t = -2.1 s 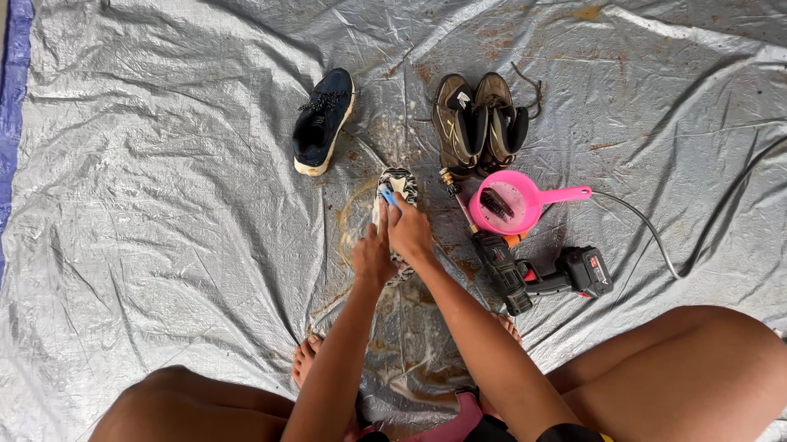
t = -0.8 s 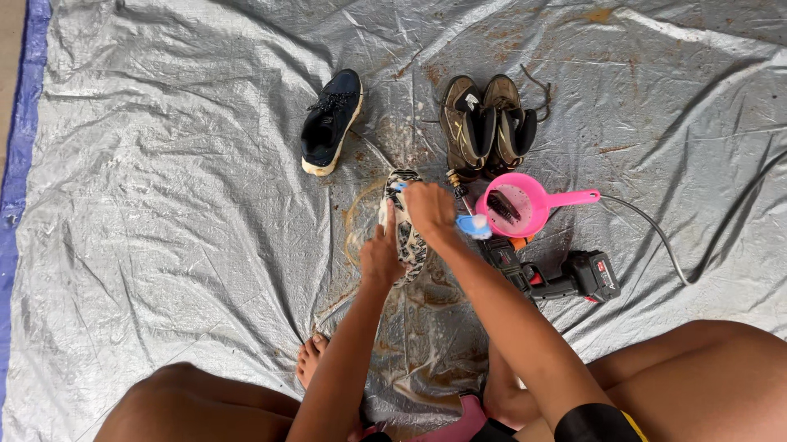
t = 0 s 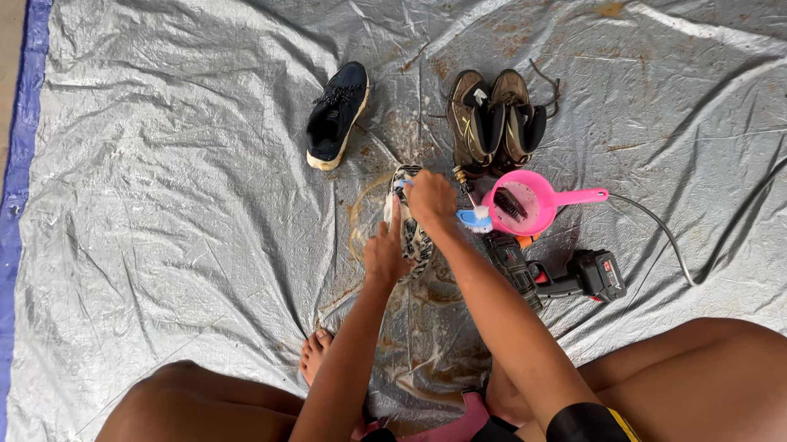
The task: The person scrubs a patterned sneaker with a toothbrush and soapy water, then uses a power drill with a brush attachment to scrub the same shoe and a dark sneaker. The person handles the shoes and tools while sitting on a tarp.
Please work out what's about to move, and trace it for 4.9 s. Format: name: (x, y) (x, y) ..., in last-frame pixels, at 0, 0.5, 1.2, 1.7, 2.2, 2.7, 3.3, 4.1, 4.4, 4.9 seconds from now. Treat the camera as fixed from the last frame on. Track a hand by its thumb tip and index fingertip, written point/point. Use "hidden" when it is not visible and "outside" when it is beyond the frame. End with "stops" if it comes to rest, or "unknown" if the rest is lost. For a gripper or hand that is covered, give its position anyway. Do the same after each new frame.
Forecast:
blue long-handled scrub brush: (462, 215) (466, 215) (472, 227) (469, 228) (465, 234) (467, 240) (463, 236) (454, 244) (464, 228) (504, 201)
left hand: (416, 260)/(396, 199) (416, 262)/(399, 207) stops
right hand: (405, 186)/(413, 186) (408, 187)/(415, 189) (415, 194)/(421, 195) (411, 196)/(419, 195) (406, 198)/(409, 203) (408, 199)/(413, 199) (406, 198)/(413, 194) (397, 198)/(404, 196) (403, 192)/(409, 188) (452, 170)/(461, 168)

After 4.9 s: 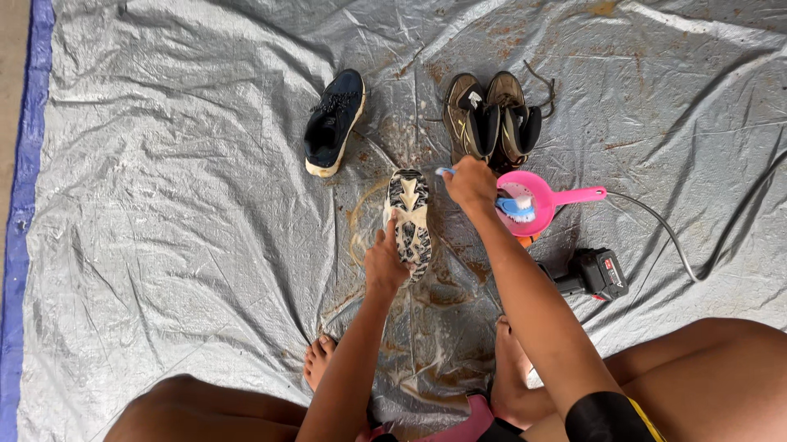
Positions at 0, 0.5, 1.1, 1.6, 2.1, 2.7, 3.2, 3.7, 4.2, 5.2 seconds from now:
blue long-handled scrub brush: (499, 201) (487, 199) (473, 200) (482, 210) (482, 231) (494, 220) (495, 211) (489, 226) (487, 227) (485, 242)
right hand: (447, 173)/(455, 170) (424, 183)/(432, 181) (404, 194)/(409, 190) (427, 184)/(434, 185) (424, 193)/(431, 194) (425, 184)/(431, 186) (437, 183)/(451, 183) (426, 198)/(436, 199) (422, 192)/(430, 192) (426, 209)/(433, 210)

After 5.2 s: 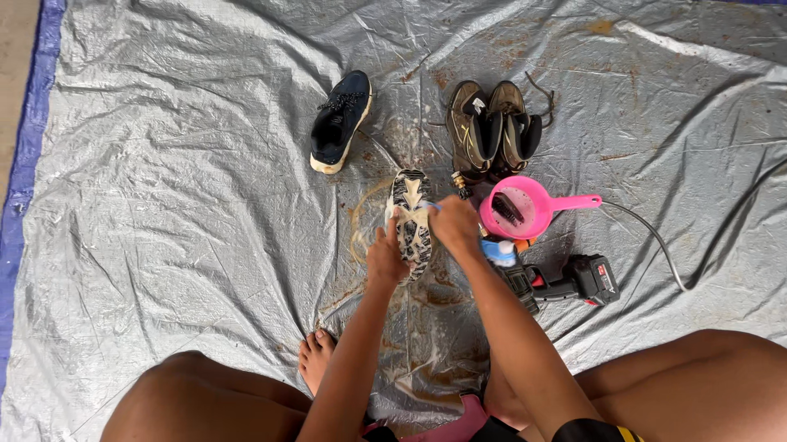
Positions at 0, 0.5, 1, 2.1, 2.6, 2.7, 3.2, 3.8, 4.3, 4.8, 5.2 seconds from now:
blue long-handled scrub brush: (484, 244) (494, 244) (483, 250) (476, 240) (479, 243) (480, 244) (473, 217) (471, 190) (465, 196) (470, 197) (468, 202)

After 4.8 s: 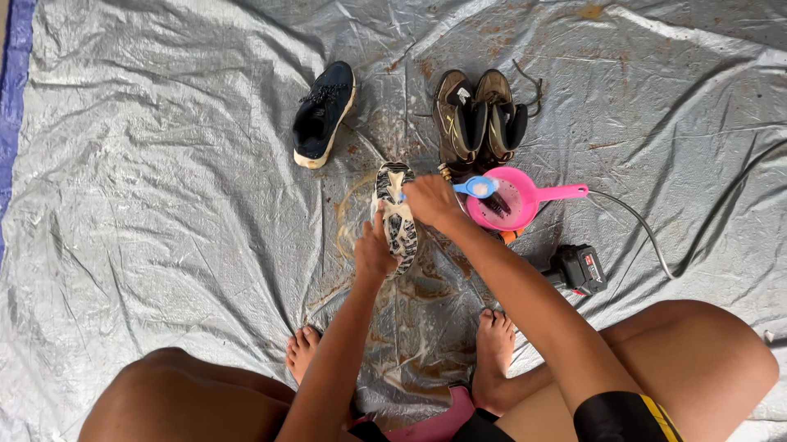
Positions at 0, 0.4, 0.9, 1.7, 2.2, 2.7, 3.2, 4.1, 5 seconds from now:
blue long-handled scrub brush: (459, 188) (456, 193) (453, 195) (452, 213) (469, 238) (461, 242) (460, 243) (481, 233) (460, 234)
right hand: (406, 197)/(416, 200) (406, 199)/(411, 202) (402, 203)/(408, 206) (396, 218)/(401, 219) (409, 212)/(410, 209) (401, 214)/(406, 214) (402, 219)/(409, 221) (424, 207)/(428, 206) (405, 208)/(406, 204)

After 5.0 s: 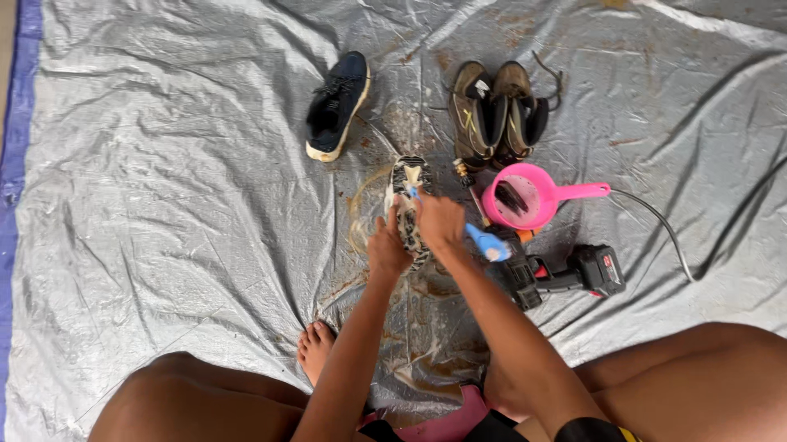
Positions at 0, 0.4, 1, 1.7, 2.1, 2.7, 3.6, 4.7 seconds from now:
blue long-handled scrub brush: (473, 232) (479, 183) (484, 183) (465, 164) (463, 163) (465, 221) (467, 225) (480, 215)
right hand: (418, 204)/(418, 200) (431, 196)/(436, 203) (439, 193)/(424, 182) (418, 183)/(440, 201) (417, 181)/(438, 195) (403, 195)/(409, 194) (410, 195)/(416, 193) (424, 198)/(423, 197)

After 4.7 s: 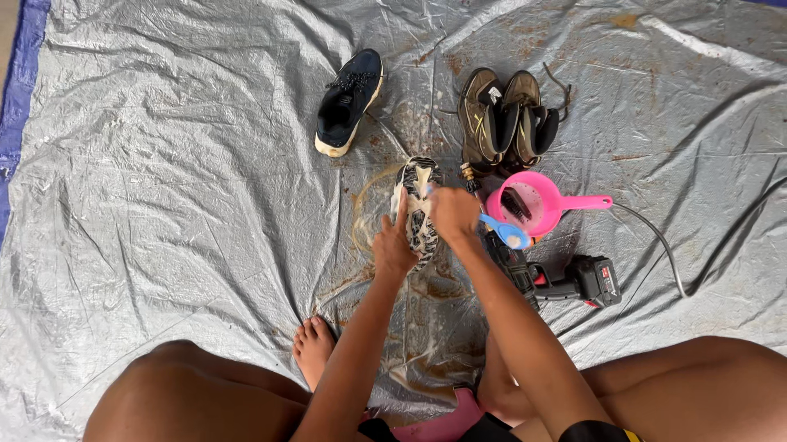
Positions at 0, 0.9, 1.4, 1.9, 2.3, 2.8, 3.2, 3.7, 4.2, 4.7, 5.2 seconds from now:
sneaker with black and cream patterned sole: (418, 212) (418, 212) (417, 213) (414, 214) (409, 206) (392, 205) stops
blue long-handled scrub brush: (486, 220) (485, 198) (471, 185) (455, 140) (489, 152) (491, 179) (497, 189) (505, 184) (503, 188) (509, 189) (520, 189)
left hand: (419, 249)/(402, 190) (419, 256)/(403, 189) (408, 258)/(402, 190) (403, 259)/(401, 192) (390, 251)/(393, 188) (382, 239)/(399, 182) (410, 220)/(404, 174) (412, 217)/(413, 177) stops
right hand: (432, 200)/(430, 198) (427, 195)/(430, 190) (413, 176)/(412, 168) (406, 170)/(401, 171) (437, 164)/(433, 164) (436, 184)/(444, 186) (447, 192)/(452, 192) (453, 202)/(460, 195) (451, 198)/(456, 195) (460, 213)/(466, 207) (462, 190)/(469, 190)

